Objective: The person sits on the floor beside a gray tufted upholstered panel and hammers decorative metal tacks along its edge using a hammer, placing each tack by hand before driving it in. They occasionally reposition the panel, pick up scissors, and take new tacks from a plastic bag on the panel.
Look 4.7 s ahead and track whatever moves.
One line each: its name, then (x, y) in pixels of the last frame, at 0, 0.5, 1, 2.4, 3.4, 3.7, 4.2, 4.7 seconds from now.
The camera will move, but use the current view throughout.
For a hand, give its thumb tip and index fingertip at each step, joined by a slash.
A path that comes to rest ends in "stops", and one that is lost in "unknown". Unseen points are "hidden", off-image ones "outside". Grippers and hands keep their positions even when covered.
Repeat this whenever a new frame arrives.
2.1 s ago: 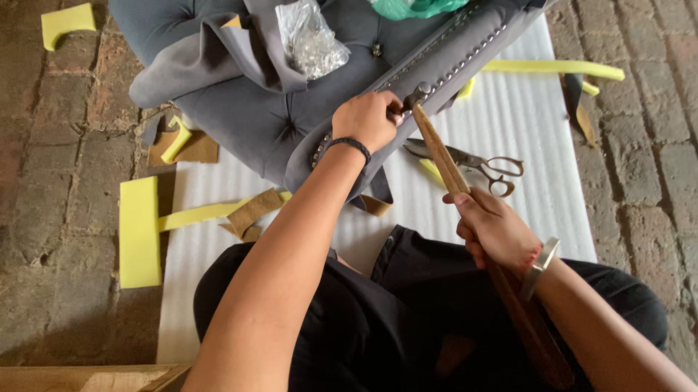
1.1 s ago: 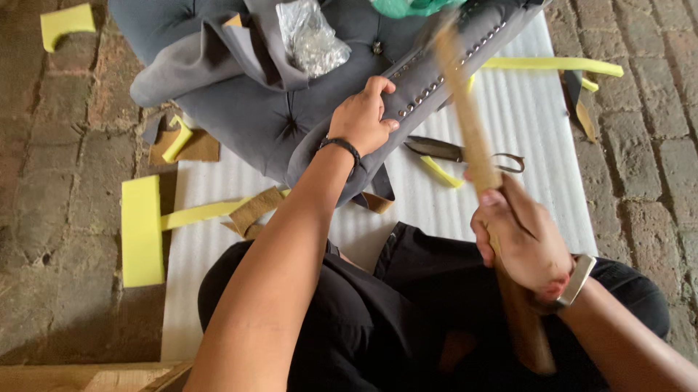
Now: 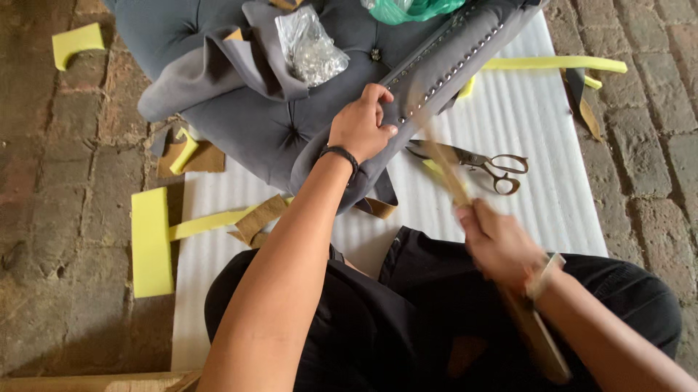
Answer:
wooden-handled claw hammer: (476, 223) (500, 141) (485, 164) (432, 104) (413, 113) (466, 202) (459, 225) (455, 225)
left hand: (394, 132)/(385, 101) (399, 38)/(400, 29) (383, 36)/(385, 36) (383, 136)/(378, 129) (395, 137)/(391, 126) (392, 139)/(389, 133) stops
right hand: (456, 208)/(468, 220) (481, 164)/(475, 162) (462, 190)/(456, 179) (414, 121)/(416, 127) (393, 127)/(404, 135) (462, 213)/(461, 213) (451, 234)/(448, 225) (448, 232)/(446, 239)

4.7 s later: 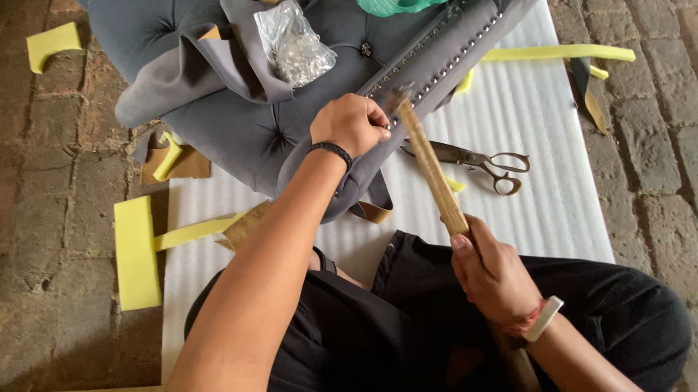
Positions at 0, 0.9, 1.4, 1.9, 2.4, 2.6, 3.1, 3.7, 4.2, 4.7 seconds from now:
wooden-handled claw hammer: (457, 223) (466, 226) (459, 238) (453, 239) (463, 197) (468, 141) (471, 146) (471, 158) (462, 137) (405, 102)
left hand: (388, 135)/(383, 125) (383, 145)/(369, 114) (383, 149)/(366, 112) (383, 153)/(366, 116) (376, 114)/(366, 107) (367, 53)/(365, 48) (362, 31)/(366, 33) (430, 184)/(432, 188) (364, 126)/(359, 122) (370, 136)/(368, 129)
right hand: (449, 231)/(447, 238) (460, 228)/(450, 232) (448, 236)/(438, 243) (447, 230)/(447, 230) (451, 204)/(441, 201) (448, 167)/(443, 158) (453, 171)/(444, 170) (449, 186)/(442, 190) (439, 174)/(436, 181) (391, 124)/(394, 131)

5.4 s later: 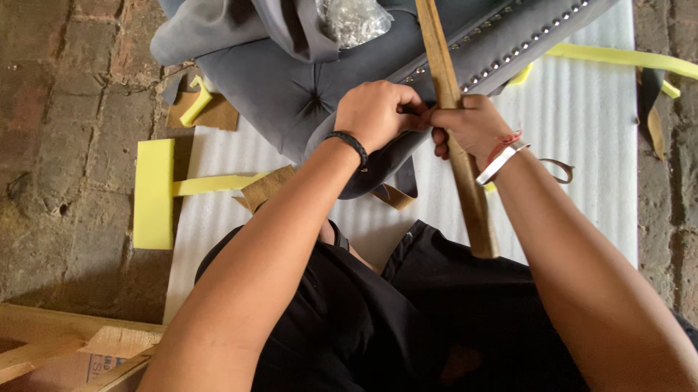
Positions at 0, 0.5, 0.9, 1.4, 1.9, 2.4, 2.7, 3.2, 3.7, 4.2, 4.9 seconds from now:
wooden-handled claw hammer: (449, 100) (491, 229) (472, 244) (471, 243) (480, 244) (478, 249) (469, 248) (454, 252) (472, 235) (469, 229) (478, 208)
left hand: (424, 123)/(421, 113) (416, 128)/(417, 116) (421, 130)/(416, 118) (416, 130)/(416, 112) (417, 134)/(412, 112) (405, 137)/(401, 101) (402, 138)/(399, 103) (401, 140)/(400, 104) (402, 139)/(401, 107) (407, 103)/(398, 90) outside
right hand: (429, 118)/(429, 124) (474, 246)/(466, 223) (468, 255)/(459, 243) (465, 251)/(456, 256) (474, 250)/(463, 247) (471, 252)/(456, 249) (466, 256)/(449, 251) (454, 263)/(444, 267) (458, 246)/(456, 244) (457, 243)/(450, 237) (453, 231)/(448, 225)

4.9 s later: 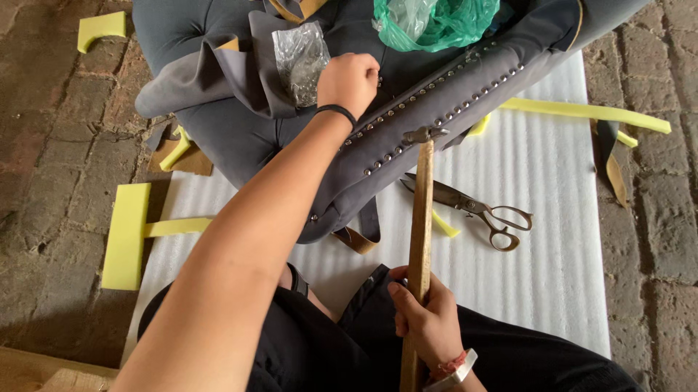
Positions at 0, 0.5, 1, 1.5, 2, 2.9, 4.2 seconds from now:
wooden-handled claw hammer: (420, 261) (437, 269) (430, 225) (383, 161) (373, 160) (411, 307) (397, 323)
left hand: (372, 67)/(375, 68) (393, 281)/(396, 281) (323, 172)/(322, 163) (339, 189)/(338, 180) (342, 188)/(346, 177) (344, 188)/(344, 185) (350, 190)/(346, 173)
right hand: (394, 285)/(393, 277) (400, 294)/(396, 291) (395, 232)/(394, 233) (361, 179)/(364, 184) (353, 181)/(352, 184) (393, 340)/(396, 305) (386, 322)/(394, 331)

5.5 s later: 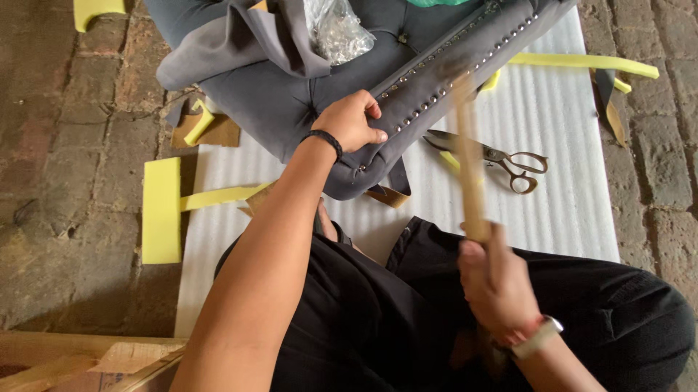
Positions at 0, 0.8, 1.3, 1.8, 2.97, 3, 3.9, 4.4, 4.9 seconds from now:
wooden-handled claw hammer: (474, 212) (479, 199) (491, 158) (488, 157) (488, 173) (487, 169) (414, 105) (411, 110) (431, 135)
left hand: (384, 138)/(374, 115) (384, 130)/(376, 117) (407, 37)/(409, 29) (398, 24)/(400, 18) (441, 185)/(447, 175) (439, 182)/(446, 172) (384, 138)/(379, 132) stops
right hand: (455, 236)/(455, 231) (467, 218)/(460, 209) (473, 185)/(462, 182) (469, 182)/(459, 179) (463, 187)/(457, 192) (462, 186)/(456, 192) (397, 126)/(403, 134) (393, 127)/(398, 134) (417, 143)/(412, 157)

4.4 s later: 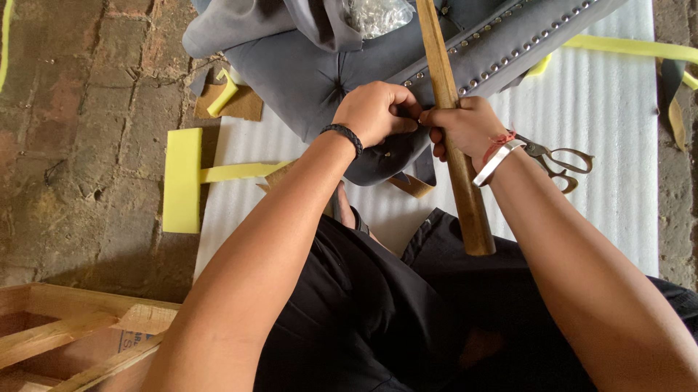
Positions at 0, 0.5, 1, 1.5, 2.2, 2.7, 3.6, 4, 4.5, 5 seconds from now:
wooden-handled claw hammer: (446, 98) (466, 128) (502, 228) (482, 231) (494, 233) (494, 233) (500, 225) (476, 242) (481, 260) (447, 282)
left hand: (412, 128)/(416, 116) (416, 131)/(414, 119) (414, 130)/(412, 121) (420, 125)/(415, 119) (417, 131)/(414, 120) (417, 133)/(404, 108) (395, 133)/(399, 110) (395, 132)/(395, 111) (379, 119)/(380, 105) (371, 100)/(366, 95)
right hand: (424, 117)/(428, 124) (450, 136)/(442, 151) (490, 264)/(480, 235) (474, 251)/(469, 243) (484, 245)/(475, 239) (486, 250)/(481, 252) (485, 252)/(478, 238) (468, 257)/(467, 256) (474, 288)/(472, 279) (444, 303)/(465, 271)

